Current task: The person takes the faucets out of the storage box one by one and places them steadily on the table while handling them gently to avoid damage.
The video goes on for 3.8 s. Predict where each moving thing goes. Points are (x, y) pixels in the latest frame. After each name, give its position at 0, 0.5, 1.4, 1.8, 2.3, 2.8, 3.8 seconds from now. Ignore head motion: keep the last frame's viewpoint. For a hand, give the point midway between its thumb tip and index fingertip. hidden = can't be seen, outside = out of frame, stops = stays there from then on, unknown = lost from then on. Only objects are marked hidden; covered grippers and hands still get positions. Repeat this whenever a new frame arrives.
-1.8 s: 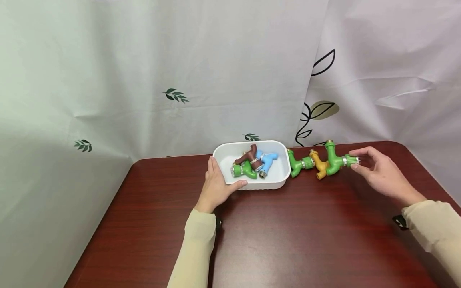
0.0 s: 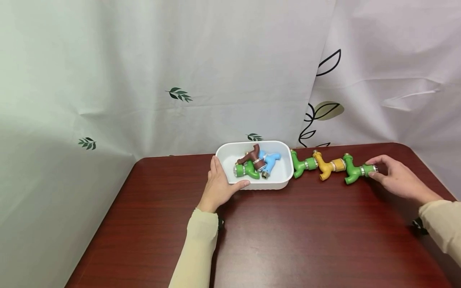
right hand: (368, 168) (367, 170) (367, 167) (364, 160) (340, 157) (310, 160) (274, 160)

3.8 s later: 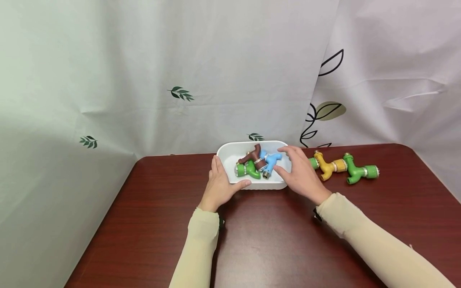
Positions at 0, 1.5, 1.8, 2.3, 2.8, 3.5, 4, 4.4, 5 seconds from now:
brown faucet: (255, 157) (254, 156) (255, 156) (254, 157) (257, 154) (258, 154) (258, 151) (259, 151) (263, 152)
right hand: (275, 160) (252, 170) (252, 170) (250, 173) (252, 168) (256, 164) (258, 161) (260, 158) (265, 159)

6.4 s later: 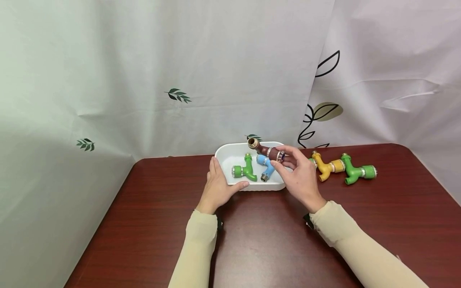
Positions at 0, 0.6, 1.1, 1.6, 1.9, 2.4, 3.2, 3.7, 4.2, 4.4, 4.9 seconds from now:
brown faucet: (266, 151) (270, 152) (275, 157) (285, 161) (290, 165) (298, 174) (304, 187) (304, 193) (304, 198) stops
right hand: (272, 156) (278, 157) (285, 161) (299, 166) (306, 169) (312, 177) (318, 188) (318, 192) (317, 196) stops

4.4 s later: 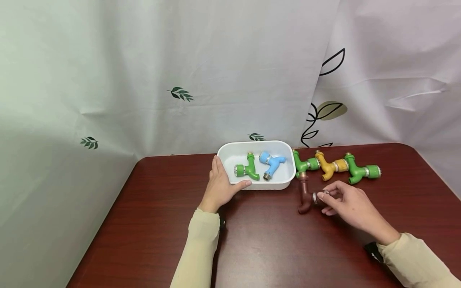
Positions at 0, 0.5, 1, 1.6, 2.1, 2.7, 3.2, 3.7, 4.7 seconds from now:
brown faucet: (308, 198) (310, 199) (309, 202) (309, 203) (308, 207) stops
right hand: (320, 195) (322, 197) (321, 199) (322, 201) (322, 196) (320, 185) (300, 174) (284, 165) (266, 166)

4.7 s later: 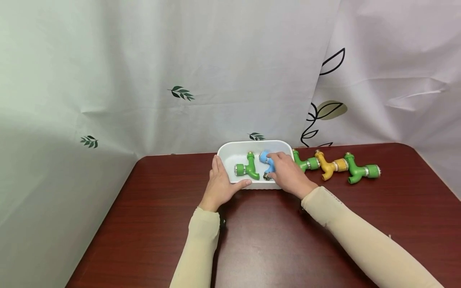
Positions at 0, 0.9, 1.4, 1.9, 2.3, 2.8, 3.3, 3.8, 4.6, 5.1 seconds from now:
light blue faucet: (271, 162) (267, 159) (267, 159) (267, 157) (264, 163) (268, 163) (271, 159) (280, 156) (292, 152) (308, 153)
right hand: (266, 166) (259, 170) (262, 177) (265, 171) (268, 168) (269, 162) (273, 157) (281, 150) (298, 147) (319, 148)

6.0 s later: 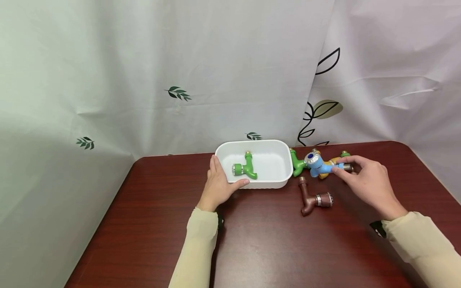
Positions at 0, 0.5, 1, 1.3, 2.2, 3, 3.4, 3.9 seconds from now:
light blue faucet: (321, 168) (328, 177) (332, 184) (336, 186) (341, 189) (341, 194) stops
right hand: (337, 166) (345, 176) (348, 184) (351, 188) (352, 201) (350, 206) stops

